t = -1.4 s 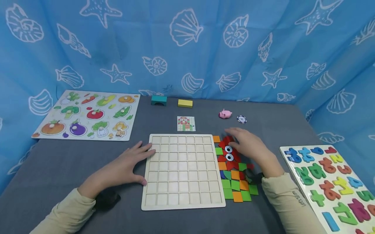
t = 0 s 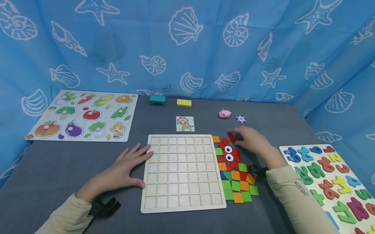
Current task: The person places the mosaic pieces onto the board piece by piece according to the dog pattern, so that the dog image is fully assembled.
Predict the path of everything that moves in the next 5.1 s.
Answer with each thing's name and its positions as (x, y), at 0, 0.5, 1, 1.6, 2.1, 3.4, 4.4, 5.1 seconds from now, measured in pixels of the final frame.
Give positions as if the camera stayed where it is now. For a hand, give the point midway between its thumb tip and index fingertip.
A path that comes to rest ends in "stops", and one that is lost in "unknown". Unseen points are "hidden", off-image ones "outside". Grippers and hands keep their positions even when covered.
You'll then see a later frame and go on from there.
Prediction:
red quarter-circle tile: (233, 138) (228, 134) (176, 136) (163, 140) stops
orange square tile: (216, 139) (216, 139) (216, 139) (216, 139) hidden (178, 138) (172, 140) (173, 140)
right hand: (235, 138) (230, 136) (180, 139) (167, 143) (203, 136) (182, 140) (176, 141) (222, 140)

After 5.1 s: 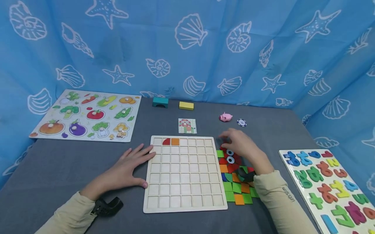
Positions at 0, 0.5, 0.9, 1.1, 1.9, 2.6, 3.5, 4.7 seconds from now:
red quarter-circle tile: (223, 146) (223, 145) (222, 143) (218, 139) (184, 140) stops
red quarter-circle tile: (226, 144) (226, 144) (226, 144) (226, 144) (226, 144) hidden (227, 143) (164, 144)
right hand: (223, 142) (225, 147) (224, 145) (219, 142) (185, 143) (204, 137) (230, 143) (170, 147)

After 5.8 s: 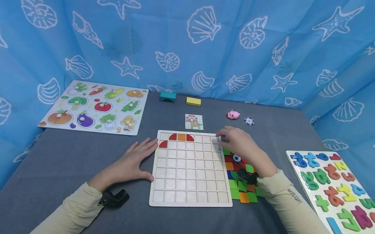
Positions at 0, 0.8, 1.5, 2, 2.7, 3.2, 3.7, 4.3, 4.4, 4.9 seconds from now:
green square tile: (226, 151) (227, 145) (166, 152) (161, 152) stops
red quarter-circle tile: (228, 159) (228, 159) (228, 159) (228, 159) (228, 159) (229, 158) (229, 155) (168, 158) (164, 160) (160, 162)
right hand: (219, 142) (227, 147) (169, 152) (165, 153) (233, 158) (231, 159) (230, 157) (172, 160) (168, 161) (165, 163)

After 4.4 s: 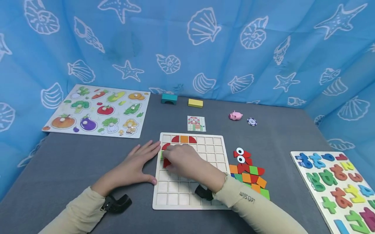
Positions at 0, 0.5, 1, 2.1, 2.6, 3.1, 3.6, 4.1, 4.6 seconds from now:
round white eye tile: (240, 151) (240, 151) (240, 151) (239, 150) (218, 145) (176, 147) stops
right hand: (170, 164) (168, 165) (190, 154) (242, 151) (219, 147) (179, 148) (181, 148) (185, 150) (178, 147)

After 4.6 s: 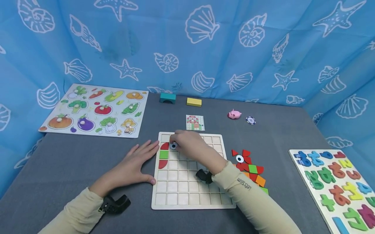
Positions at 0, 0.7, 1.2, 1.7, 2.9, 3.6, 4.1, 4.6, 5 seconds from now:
red triangle tile: (234, 153) (234, 153) (234, 153) (233, 150) (184, 145) stops
right hand: (176, 146) (219, 147) (236, 153) (236, 151) (187, 148) (198, 146) (239, 156) stops

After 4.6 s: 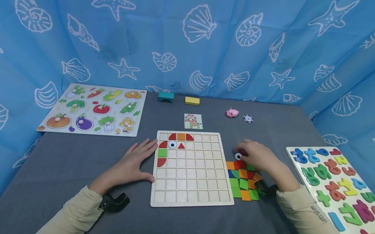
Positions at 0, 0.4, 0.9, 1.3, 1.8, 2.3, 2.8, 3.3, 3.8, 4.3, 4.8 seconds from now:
round white eye tile: (238, 156) (237, 153) (203, 144) (189, 145) stops
red quarter-circle tile: (244, 150) (244, 150) (244, 150) (244, 150) (244, 150) (244, 150) (244, 150) (239, 148) (237, 148) (235, 148) (214, 143)
right hand: (240, 156) (239, 154) (205, 146) (192, 148) (213, 145) (249, 151) (248, 151) (244, 150) (241, 151) (239, 149) (218, 146)

